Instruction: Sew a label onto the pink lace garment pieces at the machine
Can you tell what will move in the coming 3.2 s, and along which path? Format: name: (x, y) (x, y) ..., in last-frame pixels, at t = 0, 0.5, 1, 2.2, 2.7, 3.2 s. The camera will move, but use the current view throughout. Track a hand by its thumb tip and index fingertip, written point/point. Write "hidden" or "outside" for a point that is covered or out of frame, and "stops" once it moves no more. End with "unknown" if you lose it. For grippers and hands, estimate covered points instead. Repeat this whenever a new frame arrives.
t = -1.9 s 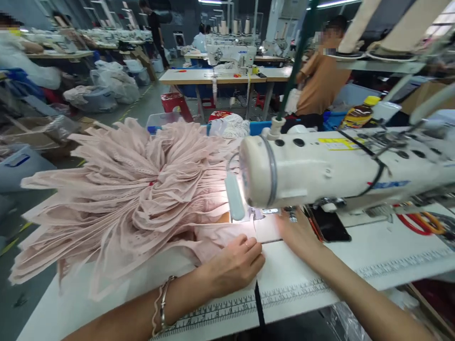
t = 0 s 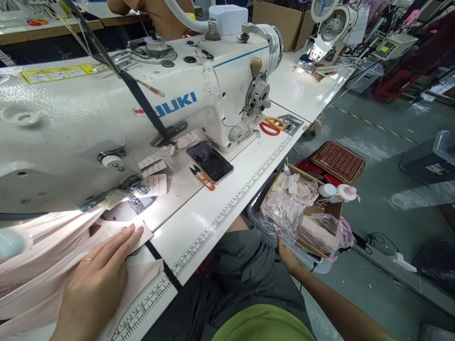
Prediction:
pink lace garment piece: (117, 237) (116, 237) (117, 238) (115, 237) (113, 237) (101, 246)
clear plastic bag of labels: (282, 212) (284, 211) (287, 209) (288, 210) (283, 204) (282, 248)

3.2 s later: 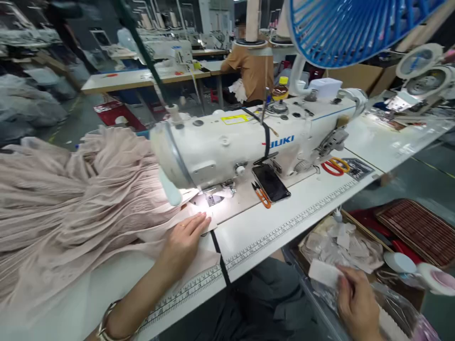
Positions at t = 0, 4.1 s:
clear plastic bag of labels: (331, 301) (295, 329)
small stack of pale pink labels: (324, 274) (248, 222)
left hand: (195, 230)/(210, 218) outside/(270, 330)
right hand: (336, 274)/(330, 265) outside

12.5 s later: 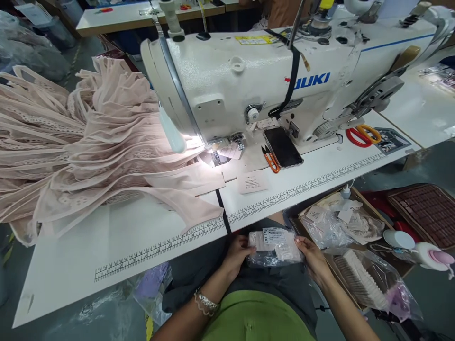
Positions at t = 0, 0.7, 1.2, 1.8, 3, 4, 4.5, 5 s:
pink lace garment piece: (195, 179) (195, 179) (195, 179) (195, 179) (198, 179) (208, 178) (201, 176) (200, 172)
clear plastic bag of labels: (275, 246) (346, 214) (329, 222) (330, 222) hidden hidden hidden hidden
small stack of pale pink labels: (252, 183) (252, 183) (252, 183) (252, 183) (249, 181) (242, 172) hidden hidden
left hand: (260, 247)/(252, 242) (262, 240)/(256, 240) (261, 245)/(255, 250) (253, 266)/(252, 265) (201, 189)/(209, 185) (218, 190)/(224, 178) (212, 185)/(218, 174) (209, 181)/(215, 174)
right hand: (296, 237)/(296, 241) (354, 223)/(353, 224) (319, 223)/(325, 221) (317, 204)/(322, 205) (254, 185)/(246, 180) (241, 168)/(230, 172) (230, 171)/(230, 172) (225, 163)/(230, 168)

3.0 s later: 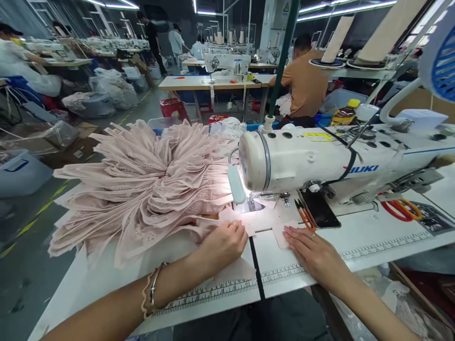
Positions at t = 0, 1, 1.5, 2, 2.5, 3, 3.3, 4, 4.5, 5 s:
pink lace garment piece: (235, 223) (244, 224) (239, 219) (238, 215) (241, 215) (239, 213) (237, 211) (239, 218) stops
small stack of pale pink labels: (285, 236) (280, 226) hidden hidden hidden hidden hidden hidden (295, 249) (295, 249)
left hand: (237, 234)/(242, 230) (252, 238)/(258, 226) (247, 232)/(252, 220) (245, 227)/(250, 220) (250, 233)/(259, 219) (249, 227)/(256, 219) (241, 223)/(247, 224) (254, 228)/(259, 220) (253, 226)/(260, 218) (250, 223)/(257, 219)
right hand: (291, 242)/(282, 234) (280, 221)/(268, 223) (265, 219)/(265, 220) (260, 210)/(266, 217) (261, 208)/(264, 217) (260, 210)/(261, 215) (259, 221)/(255, 212) (272, 216)/(255, 209) (274, 211)/(257, 209) (275, 214)/(258, 210)

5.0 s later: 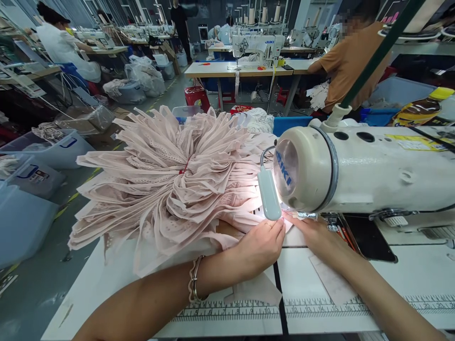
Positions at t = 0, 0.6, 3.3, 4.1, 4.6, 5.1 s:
pink lace garment piece: (257, 222) (255, 220) (270, 238) stops
left hand: (273, 234)/(282, 230) (276, 231)/(284, 222) (273, 229)/(276, 233) (264, 226)/(267, 236) (271, 229)/(269, 239) (269, 226)/(269, 234)
right hand: (303, 227)/(282, 218) (303, 229)/(280, 216) (303, 228)/(287, 229) (303, 229)/(287, 229) (301, 234)/(283, 232) (302, 232)/(280, 232)

